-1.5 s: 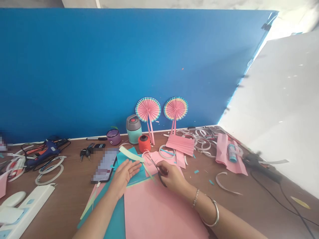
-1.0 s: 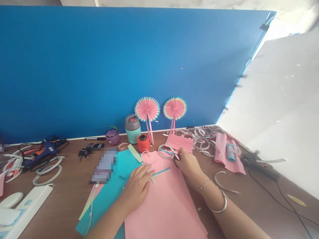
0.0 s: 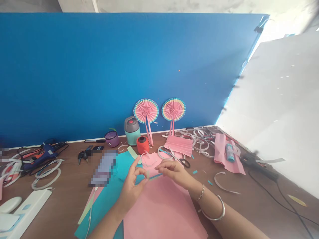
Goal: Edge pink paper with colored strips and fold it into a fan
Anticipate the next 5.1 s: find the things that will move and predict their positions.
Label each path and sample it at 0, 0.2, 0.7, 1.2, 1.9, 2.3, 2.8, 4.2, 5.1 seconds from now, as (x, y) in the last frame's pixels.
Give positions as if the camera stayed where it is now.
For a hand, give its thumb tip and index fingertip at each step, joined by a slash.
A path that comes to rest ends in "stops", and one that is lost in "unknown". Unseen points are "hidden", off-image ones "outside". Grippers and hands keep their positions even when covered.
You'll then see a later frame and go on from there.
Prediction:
small pale green strip: (152, 175) (152, 179) (161, 163) (159, 178) (167, 151) (158, 170) (157, 176) stops
left hand: (146, 176)/(138, 155) (152, 184)/(143, 157) (152, 183)/(154, 172) (157, 201)/(165, 193) (156, 201)/(163, 194) stops
right hand: (160, 169)/(156, 171) (155, 179)/(147, 179) (164, 168)/(165, 171) (164, 176)/(166, 178) (166, 158)/(169, 162) (161, 169)/(164, 172) (164, 176)/(168, 177) stops

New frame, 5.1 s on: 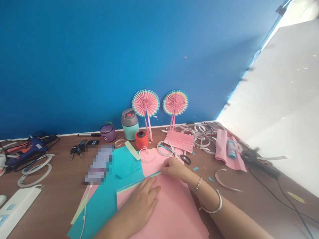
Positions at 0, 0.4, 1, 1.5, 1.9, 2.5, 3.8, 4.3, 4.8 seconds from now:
small pale green strip: (157, 175) (157, 175) (157, 174) (158, 174) (161, 172) (163, 172) (165, 171) stops
right hand: (164, 171)/(168, 172) (164, 171)/(167, 172) (165, 172)/(165, 175) (165, 171)/(164, 175) (166, 168)/(166, 171) (169, 170)/(168, 172) (172, 170)/(172, 171) stops

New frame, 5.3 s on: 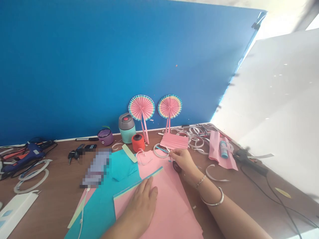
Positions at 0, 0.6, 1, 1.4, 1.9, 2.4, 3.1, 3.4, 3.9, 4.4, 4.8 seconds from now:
pink sheet with colored edging: (152, 206) (152, 206) (152, 206) (152, 205) (150, 202) (150, 197) (150, 197) (150, 197) (150, 197) (154, 198) (158, 195)
left hand: (152, 199)/(156, 189) (151, 198)/(157, 195) (152, 198)/(157, 196) (153, 197)/(158, 192) (155, 199)/(160, 197) (156, 204)/(162, 192) (155, 200)/(160, 195) (155, 200)/(160, 195) (155, 200)/(160, 195) (139, 181)/(142, 168) (135, 181)/(136, 166)
right hand: (171, 155)/(170, 159) (152, 171)/(158, 151) (171, 152)/(173, 144) (171, 161)/(163, 157) (167, 157)/(162, 154) (175, 152)/(172, 151) (172, 153)/(168, 151) (177, 149)/(182, 143) (188, 151)/(184, 138) (192, 144)/(191, 134) (191, 142)/(189, 133)

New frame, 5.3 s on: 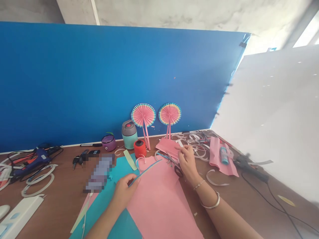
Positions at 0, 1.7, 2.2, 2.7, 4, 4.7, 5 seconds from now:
white tape roll: (161, 157) (160, 159) (159, 169) (151, 176) (153, 166) (165, 162) (171, 163)
right hand: (180, 151)/(174, 148) (163, 170)/(156, 173) (165, 164)/(164, 168) (156, 180)/(152, 170) (151, 176)/(157, 178) (169, 166)/(168, 172) (178, 170)/(183, 176)

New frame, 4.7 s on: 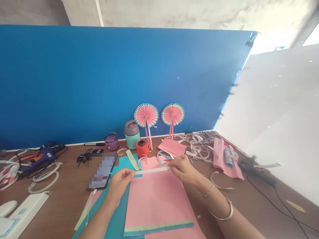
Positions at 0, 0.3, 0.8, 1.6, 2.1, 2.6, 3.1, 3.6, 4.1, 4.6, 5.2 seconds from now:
white tape roll: (168, 163) (173, 164) (174, 164) (174, 163) (175, 157) (177, 151) (204, 146) (205, 151) stops
white tape strip: (152, 171) (154, 174) (154, 176) (154, 175) (154, 166) (151, 169) (150, 182) (148, 172) (153, 170) (153, 170) (153, 174)
left hand: (135, 172)/(135, 175) (133, 173)/(133, 177) (132, 176)/(133, 179) (131, 177)/(131, 180) (133, 169)/(130, 173) (134, 176)/(134, 180) (125, 174)/(126, 176) (126, 173)/(125, 175) (133, 170)/(132, 174) (132, 170)/(130, 173) (131, 174)/(126, 165)
right hand: (172, 167)/(170, 173) (181, 171)/(186, 178) (179, 173)/(185, 177) (179, 172)/(186, 176) (179, 160)/(174, 167) (182, 153)/(176, 154) (201, 147)/(197, 144) (170, 193)/(163, 177) (175, 169)/(173, 172) (176, 171)/(174, 167) (178, 172)/(172, 162)

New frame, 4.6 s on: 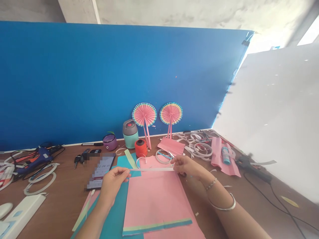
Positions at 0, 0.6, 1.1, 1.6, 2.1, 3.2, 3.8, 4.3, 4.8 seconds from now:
white tape strip: (152, 169) (152, 173) (152, 177) stops
left hand: (131, 170)/(129, 173) (130, 173)/(125, 165) (130, 178)/(128, 168) (129, 180)/(128, 170) stops
right hand: (175, 170)/(172, 166) (176, 170)/(171, 160) (177, 175)/(170, 165) (179, 175)/(171, 165) (179, 174)/(171, 167) (178, 174)/(172, 168) (180, 175)/(172, 167) stops

